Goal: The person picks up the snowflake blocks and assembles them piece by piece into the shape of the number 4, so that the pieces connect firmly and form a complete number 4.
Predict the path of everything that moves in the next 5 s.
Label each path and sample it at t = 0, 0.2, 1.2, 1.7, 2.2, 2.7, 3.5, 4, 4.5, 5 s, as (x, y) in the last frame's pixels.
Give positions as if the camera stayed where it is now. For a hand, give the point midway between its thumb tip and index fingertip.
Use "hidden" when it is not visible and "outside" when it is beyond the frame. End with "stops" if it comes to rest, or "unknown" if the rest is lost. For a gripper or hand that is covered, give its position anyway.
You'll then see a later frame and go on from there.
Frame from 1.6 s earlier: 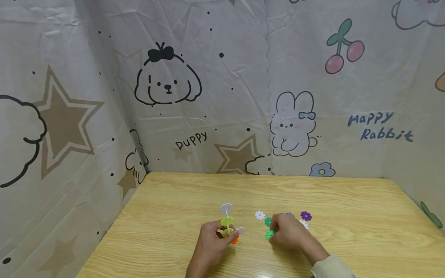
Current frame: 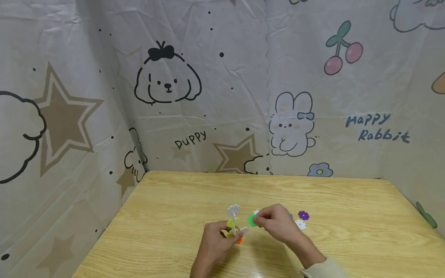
right hand: (251, 219) (250, 219) (252, 227) (251, 226) (256, 217) (265, 220) (276, 230) (277, 231) (279, 231) (274, 226)

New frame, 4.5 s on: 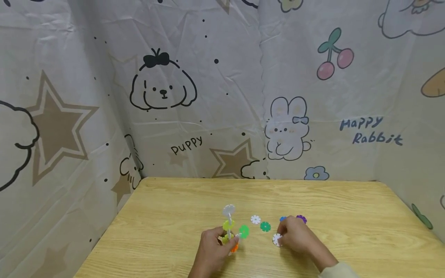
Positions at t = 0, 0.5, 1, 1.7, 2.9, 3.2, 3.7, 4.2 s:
light green snowflake block: (244, 232) (248, 235) (252, 237) (253, 238) (251, 238) (251, 238) (251, 241) (248, 242)
white snowflake block: (277, 239) (272, 232) (265, 227) (259, 229) (256, 230) (256, 231) (254, 234) (250, 233)
left hand: (237, 234) (242, 237) (244, 238) (246, 240) (244, 238) (246, 235) (248, 234) (247, 232)
right hand: (277, 236) (272, 230) (264, 224) (260, 227) (256, 228) (257, 229) (254, 230) (251, 231)

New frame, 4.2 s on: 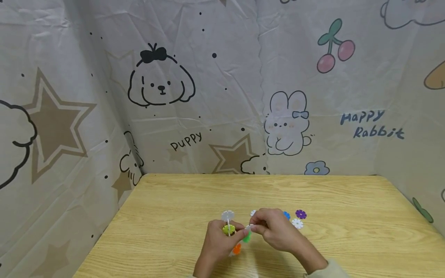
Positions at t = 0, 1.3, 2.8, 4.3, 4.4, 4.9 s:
white, yellow and orange snowflake block assembly: (229, 232) (218, 233) (219, 233) (224, 232) stops
light green snowflake block: (247, 237) (234, 237) (234, 239) (238, 236) stops
white snowflake block: (249, 229) (238, 228) (239, 230) (242, 228) stops
dark green snowflake block: (264, 222) (264, 222) (266, 223) (254, 217) (254, 218) (250, 221)
left hand: (247, 227) (235, 228) (235, 229) (239, 226) stops
right hand: (250, 226) (259, 213) (265, 220) (254, 215) (253, 215) (250, 218)

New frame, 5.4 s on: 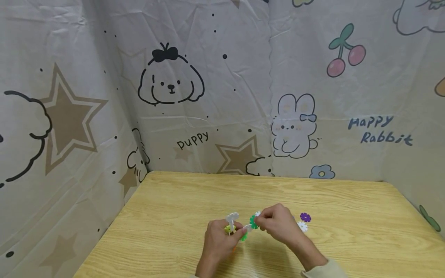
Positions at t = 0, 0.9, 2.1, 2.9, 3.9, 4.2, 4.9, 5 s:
white, yellow and orange snowflake block assembly: (231, 231) (230, 230) (222, 229) stops
white snowflake block: (248, 228) (245, 225) (239, 224) stops
dark green snowflake block: (254, 222) (252, 220) (245, 219) stops
right hand: (256, 222) (253, 220) (257, 209) (259, 211) (258, 214) (261, 214) (265, 216) (266, 216)

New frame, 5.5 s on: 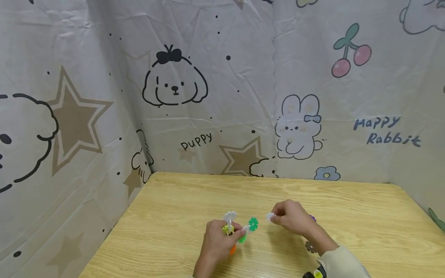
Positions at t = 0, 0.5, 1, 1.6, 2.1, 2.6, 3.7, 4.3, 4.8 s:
white snowflake block: (270, 217) (270, 217) (267, 217) (265, 219) stops
right hand: (270, 217) (269, 216) (265, 216) (262, 218) stops

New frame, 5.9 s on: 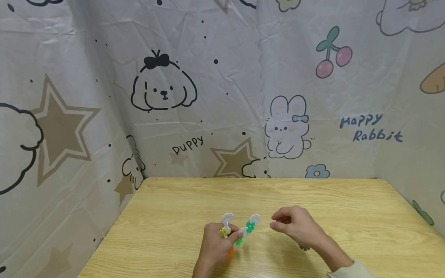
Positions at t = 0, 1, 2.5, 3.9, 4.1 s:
white snowflake block: (243, 232) (243, 230) (237, 226) stops
dark green snowflake block: (250, 226) (250, 224) (242, 219) stops
white snowflake block: (255, 219) (254, 216) (244, 211) stops
brown snowflake block: (304, 247) (304, 247) (303, 244) (290, 235) (286, 233)
right hand: (268, 220) (289, 228) (301, 244) (288, 236) (285, 234)

